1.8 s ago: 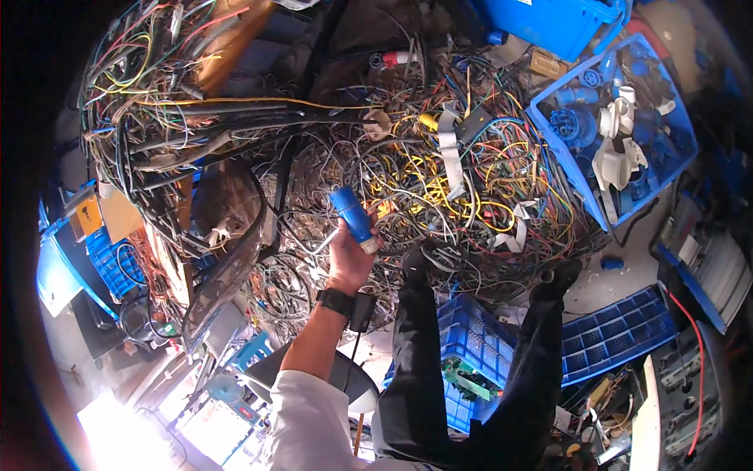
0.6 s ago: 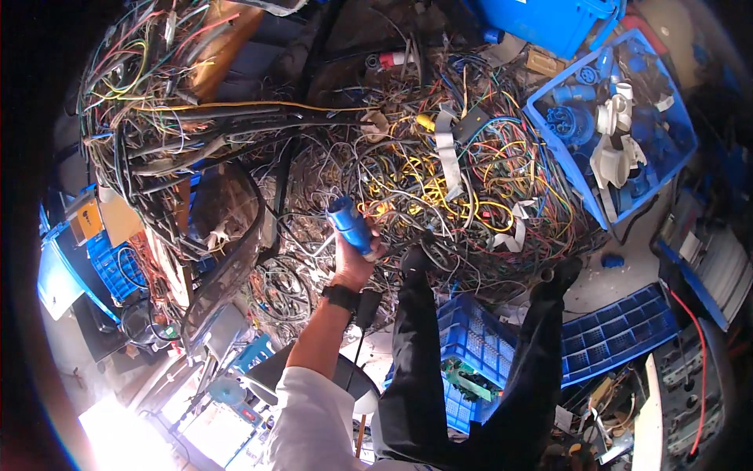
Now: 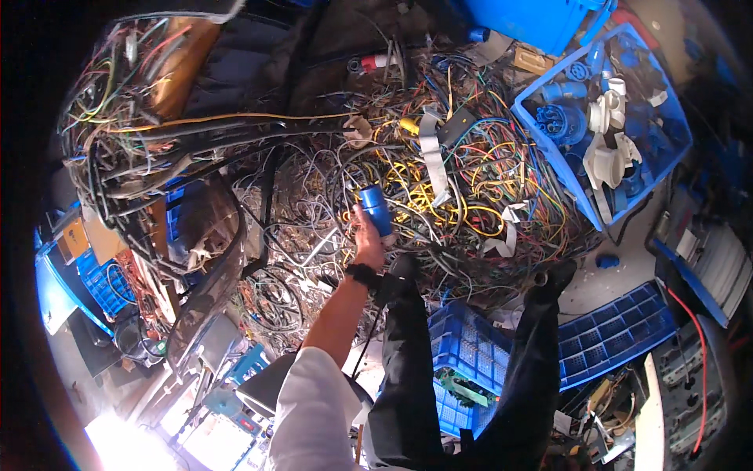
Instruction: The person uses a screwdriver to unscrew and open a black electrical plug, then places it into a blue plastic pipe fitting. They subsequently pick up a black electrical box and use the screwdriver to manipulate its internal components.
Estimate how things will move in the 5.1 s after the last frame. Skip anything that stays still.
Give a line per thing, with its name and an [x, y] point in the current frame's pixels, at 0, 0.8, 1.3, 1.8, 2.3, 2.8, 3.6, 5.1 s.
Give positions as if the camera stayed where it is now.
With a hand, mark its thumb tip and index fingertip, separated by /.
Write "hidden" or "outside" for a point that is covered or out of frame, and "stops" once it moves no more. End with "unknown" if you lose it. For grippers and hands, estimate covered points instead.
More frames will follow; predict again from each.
blue industrial plug with white end: [375, 211] [493, 142] stops
black power adapter box with cord: [455, 127] [474, 123] [465, 145] outside hidden hidden hidden hidden
left hand: [355, 206]/[381, 211] [457, 144]/[443, 120] [438, 173]/[434, 155] [344, 243]/[422, 221] unknown
right hand: [567, 468]/[574, 453] [563, 444]/[564, 439] [558, 457]/[560, 451] outside/[586, 468] outside unknown

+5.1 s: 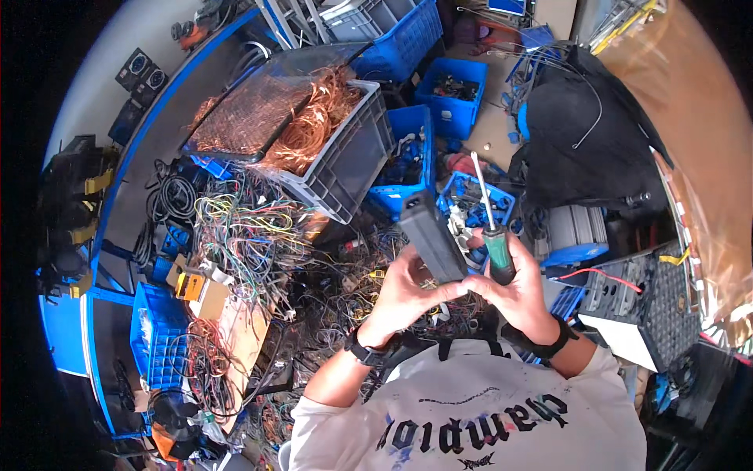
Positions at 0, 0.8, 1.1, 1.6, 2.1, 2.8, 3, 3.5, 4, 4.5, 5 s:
black power adapter box with cord: [432, 240] [460, 259] [463, 259] [451, 256] [465, 255] [496, 225] [501, 210] [513, 206] [519, 231] [454, 276] [462, 367]
green-handled screwdriver: [494, 235] [491, 240] [489, 238] [510, 233] [529, 231] [529, 241] [534, 237] [539, 239] [543, 246] [474, 311] [461, 410]
left hand: [462, 288]/[450, 247] [466, 303]/[459, 255] [461, 298]/[449, 251] [421, 284]/[417, 241] [406, 275]/[383, 233] [411, 285]/[407, 267] [442, 289]/[437, 259] [443, 288]/[449, 276] [363, 315]/[360, 313] [341, 344]/[341, 342] [350, 356]/[351, 352]
right hand: [461, 284]/[478, 239] [458, 296]/[466, 244] [463, 292]/[467, 243] [483, 286]/[487, 245] [496, 269]/[501, 250] [534, 240]/[522, 239] [538, 230]/[531, 235] [548, 226]/[536, 224] [548, 239]/[542, 245] [474, 296]/[469, 298] [474, 397]/[469, 389]

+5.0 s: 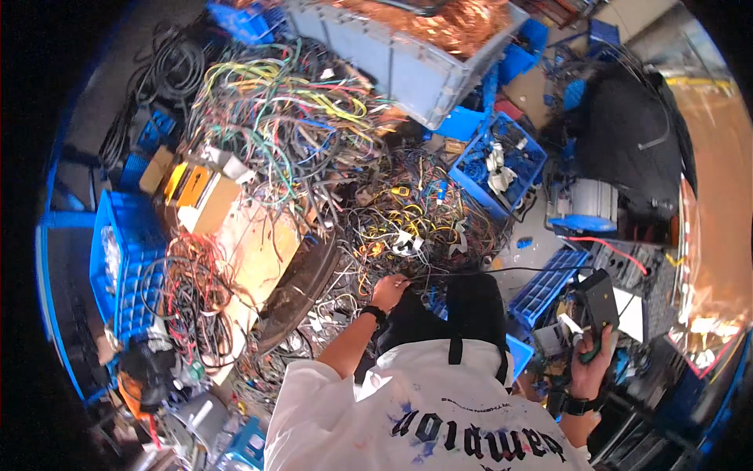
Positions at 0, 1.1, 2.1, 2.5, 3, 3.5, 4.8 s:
black power adapter box with cord: [598, 303] [585, 399] [568, 449] [541, 465] outside outside outside
green-handled screwdriver: [595, 340] [571, 423] [556, 469] outside outside outside outside
left hand: [408, 283]/[405, 279] [449, 218]/[448, 214] [499, 232]/[497, 230] [529, 295]/[526, 290] [570, 407]/[568, 404] [561, 444]/[563, 441] [563, 465]/[566, 464]
right hand: [612, 327]/[602, 322] [580, 420]/[576, 418] [565, 468]/[559, 465] outside outside outside outside

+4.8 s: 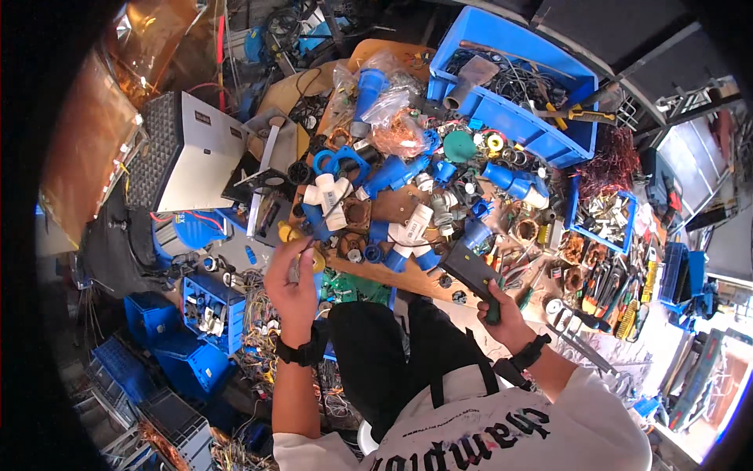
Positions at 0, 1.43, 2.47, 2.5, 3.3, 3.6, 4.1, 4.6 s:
black power adapter box with cord: [472, 271] [387, 280] [389, 315] [390, 316] [412, 295] stops
green-handled screwdriver: [498, 294] [503, 290] [522, 285] stops
left hand: [308, 252]/[306, 242] [393, 283]/[397, 268] [396, 315]/[394, 303] [397, 316]/[395, 304] [423, 311]/[414, 290] [424, 313]/[419, 296] [419, 310]/[416, 291] [426, 308]/[425, 293]
right hand: [494, 281]/[488, 286] [497, 293]/[494, 298] [507, 300]/[511, 296] [509, 298]/[511, 296] [483, 300]/[495, 286] [482, 290]/[497, 284] [475, 282]/[483, 281] [482, 280]/[483, 276]

